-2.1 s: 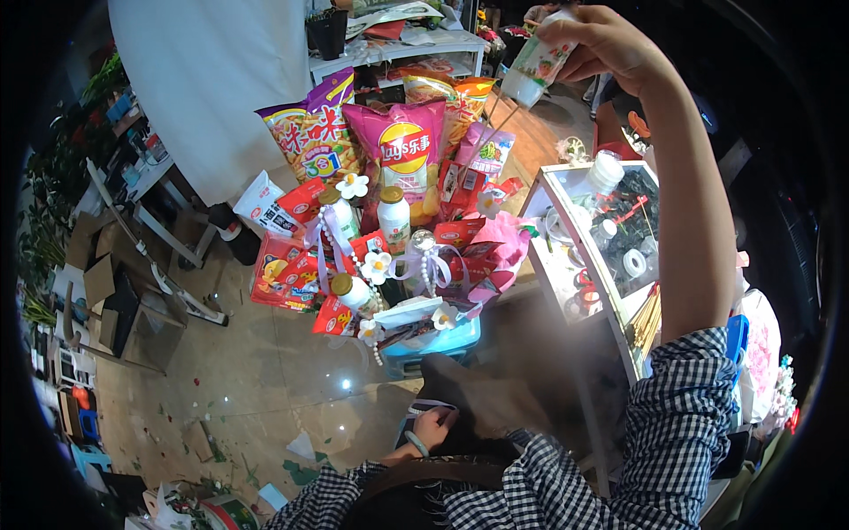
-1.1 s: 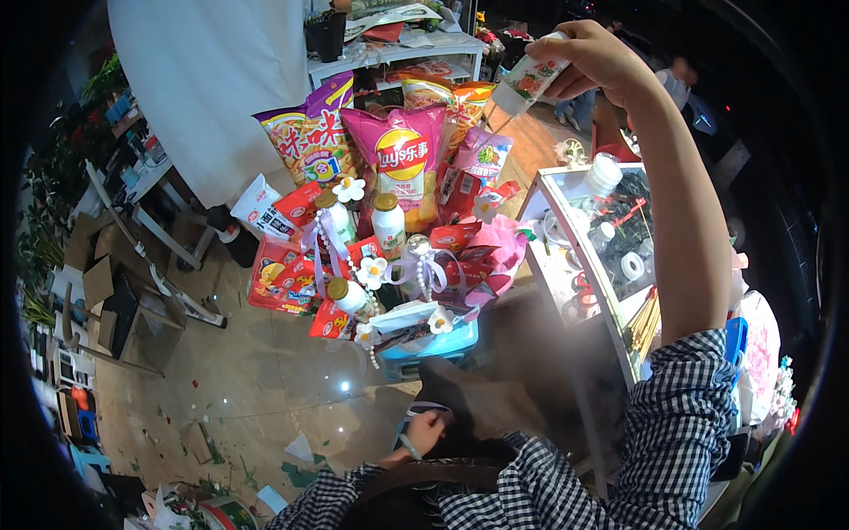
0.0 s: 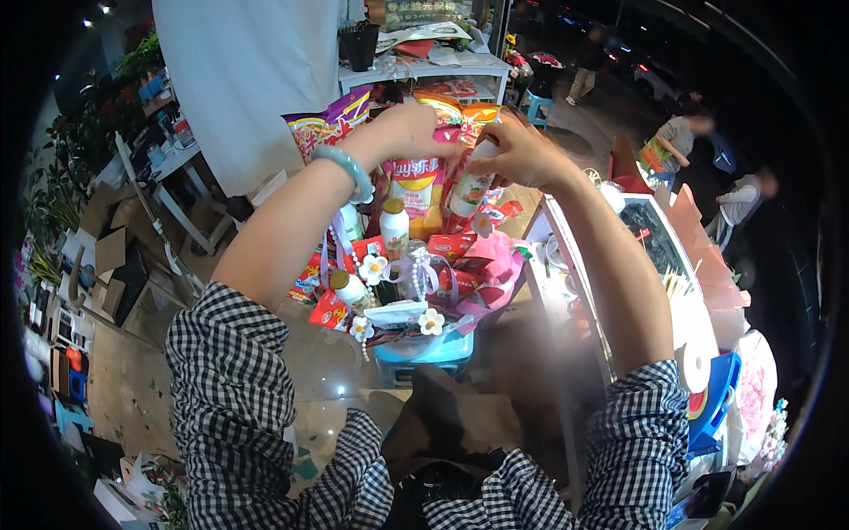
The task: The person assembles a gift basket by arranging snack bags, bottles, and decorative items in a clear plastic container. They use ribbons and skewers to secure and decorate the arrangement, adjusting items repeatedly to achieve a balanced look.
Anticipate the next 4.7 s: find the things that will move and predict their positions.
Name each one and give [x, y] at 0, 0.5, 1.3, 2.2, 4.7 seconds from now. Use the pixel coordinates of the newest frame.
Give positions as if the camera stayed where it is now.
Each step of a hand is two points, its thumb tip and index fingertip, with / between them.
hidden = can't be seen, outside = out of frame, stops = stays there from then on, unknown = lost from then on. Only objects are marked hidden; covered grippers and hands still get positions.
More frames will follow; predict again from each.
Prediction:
white drink bottle on skewers: [472, 180] [459, 203] [454, 204] [454, 206] hidden
left hand: [455, 153]/[419, 136] [439, 166]/[402, 150] [442, 159]/[403, 151] [443, 151]/[406, 141] [151, 190]/[178, 156]
right hand: [471, 169]/[478, 154] [454, 196]/[461, 182] [453, 207]/[453, 187] [444, 212]/[459, 195] [433, 166]/[441, 151]

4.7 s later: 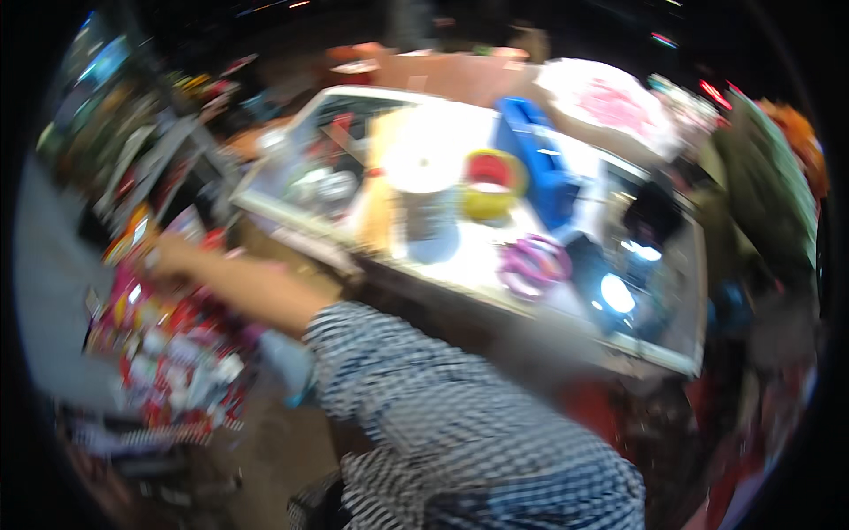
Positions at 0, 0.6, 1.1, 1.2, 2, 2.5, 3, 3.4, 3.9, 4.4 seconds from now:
white drink bottle on skewers: hidden [176, 275] [181, 272] [184, 270] [183, 275] [183, 273] [186, 276] [189, 277] [169, 232] [155, 231]
lilac ribbon with pearl string: hidden [145, 458] [155, 450] [156, 454] [188, 464] [219, 442] [290, 418] [327, 409] stops
right hand: [154, 278]/[153, 261] [172, 279]/[176, 263] [177, 279]/[187, 267] [182, 278]/[187, 264] [177, 260]/[188, 259] [200, 246]/[205, 245] [168, 280]/[179, 253] [178, 277]/[174, 264] [149, 233]/[157, 214] [138, 234]/[145, 217]

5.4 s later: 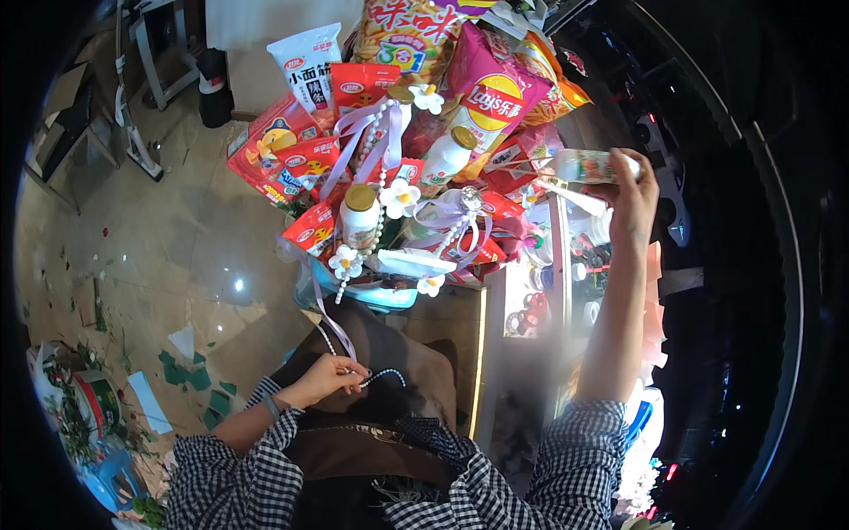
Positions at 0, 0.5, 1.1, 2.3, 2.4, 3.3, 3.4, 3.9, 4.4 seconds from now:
white drink bottle on skewers: [592, 167] [586, 127] [584, 120] [565, 138] [584, 104] [320, 487] [353, 403] [401, 358] [401, 352]
lilac ribbon with pearl string: [345, 351] [376, 325] hidden [573, 320] [600, 325] outside [356, 514] [370, 419] [449, 338]
clear-wrapped straw on a skewer: [576, 199] [576, 199] [576, 199] [650, 265] [653, 266] [698, 321] [690, 316] [632, 309] [569, 261]
left hand: [361, 378]/[368, 376] [402, 197]/[416, 196] [554, 152]/[550, 113] [590, 218]/[656, 141] [610, 220]/[671, 116] outside/[430, 481] [404, 493]/[427, 411] [420, 411]/[426, 360] [423, 394]/[421, 358]
right hand: [613, 152]/[611, 151] [605, 101]/[611, 108] [609, 147]/[602, 135] [655, 261]/[652, 238] [657, 268]/[655, 244] [709, 310]/[689, 312] [702, 303]/[682, 315] [621, 307]/[598, 310] [478, 362]/[477, 321]

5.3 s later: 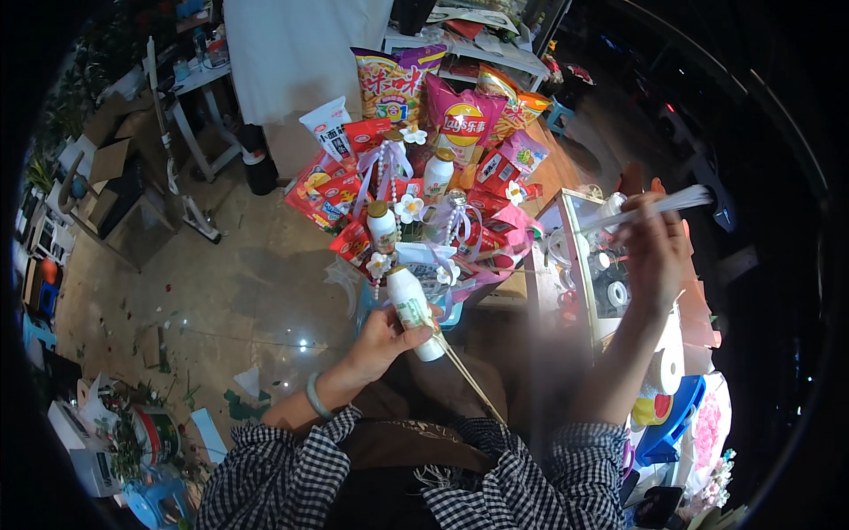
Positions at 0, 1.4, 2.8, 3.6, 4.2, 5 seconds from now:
white drink bottle on skewers: [414, 314] [385, 334] [392, 319] [405, 318] [458, 257] [596, 315]
lilac ribbon with pearl string: [475, 276] [422, 308] [425, 358] [426, 376] [477, 353] [468, 368]
clear-wrapped straw on a skewer: [637, 213] [495, 125] hidden hidden hidden hidden
left hand: [429, 334]/[435, 311] [394, 353]/[402, 334] [399, 324]/[407, 308] [422, 335]/[420, 309] [488, 395]/[494, 391] [478, 413]/[479, 409]
right hand: [646, 206]/[632, 202] [484, 146]/[478, 148] [520, 413]/[514, 396] [509, 419]/[496, 424] [488, 410]/[473, 417] [573, 356]/[567, 332]

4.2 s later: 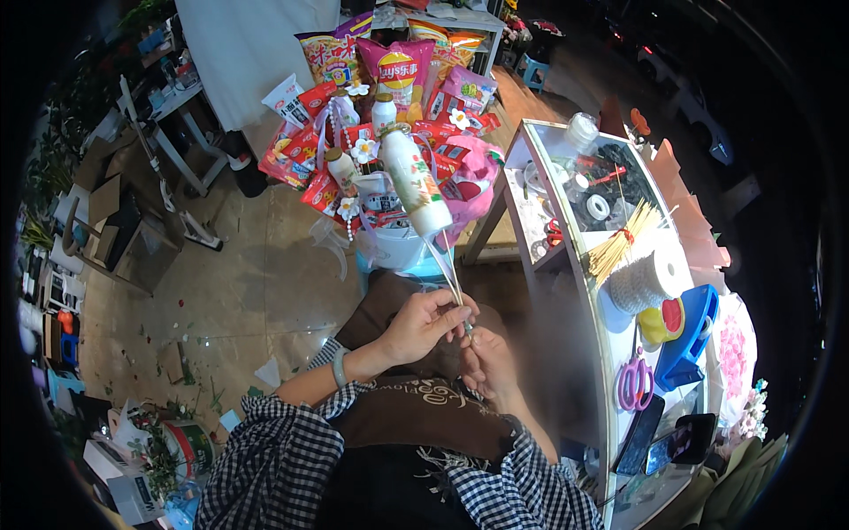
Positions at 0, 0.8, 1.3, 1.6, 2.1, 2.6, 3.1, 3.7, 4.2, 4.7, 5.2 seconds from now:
white drink bottle on skewers: [414, 183] [562, 213] [595, 194] [674, 97] [495, 57] [463, 67] [449, 97] [441, 98] [436, 106] [430, 101] [427, 103]
lilac ribbon with pearl string: [448, 272] [446, 291] [436, 268] [410, 301] [391, 324] stops
left hand: [467, 313]/[476, 311] [463, 336]/[466, 334] [450, 310]/[452, 308] [421, 327]/[417, 325] [393, 345]/[386, 351] stops
right hand: [477, 335]/[463, 345] [545, 256]/[538, 238] [577, 210]/[569, 193] [662, 95]/[645, 88] [476, 69]/[483, 73] [447, 81]/[457, 83] [444, 89]/[459, 77] [449, 87]/[456, 75] [434, 104]/[448, 89] [426, 107]/[429, 94] [425, 101]/[434, 99]

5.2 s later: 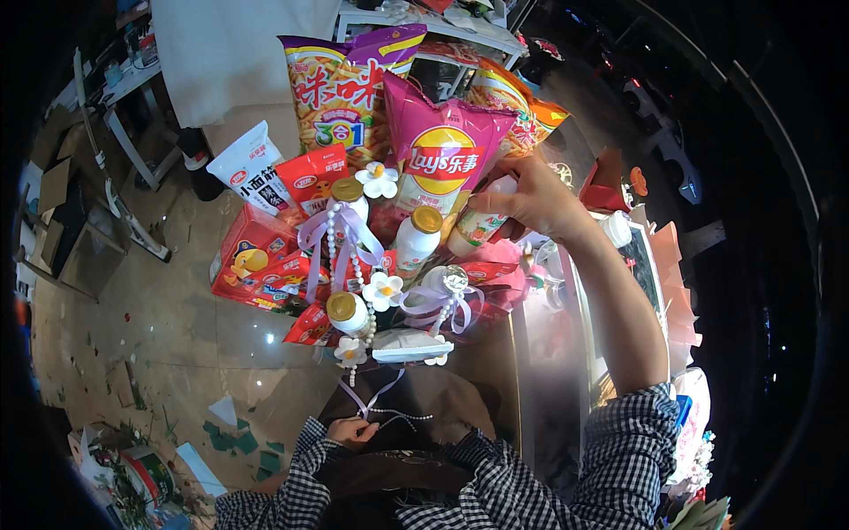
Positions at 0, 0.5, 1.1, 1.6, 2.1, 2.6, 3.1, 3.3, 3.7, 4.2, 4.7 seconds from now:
white drink bottle on skewers: [483, 215] [475, 217] [494, 215] [494, 215] [494, 215] [493, 215] [490, 228] [494, 226] [483, 223] [505, 213] [478, 215]
lilac ribbon with pearl string: [370, 407] [371, 405] [368, 405] [404, 423] [428, 437] [403, 412] stops
left hand: [377, 427]/[369, 429] [378, 427]/[370, 429] [377, 430]/[371, 426] [416, 446]/[423, 440] [432, 453]/[440, 445] [410, 444]/[419, 439] stops
right hand: [476, 203]/[482, 192] [463, 213]/[469, 196] [558, 192]/[546, 186] [474, 402]/[474, 403] [495, 394]/[483, 382] [505, 185]/[508, 181] [476, 233]/[480, 203] [486, 226]/[488, 199] [475, 229]/[463, 188] [496, 214]/[486, 179] [472, 225]/[460, 188]

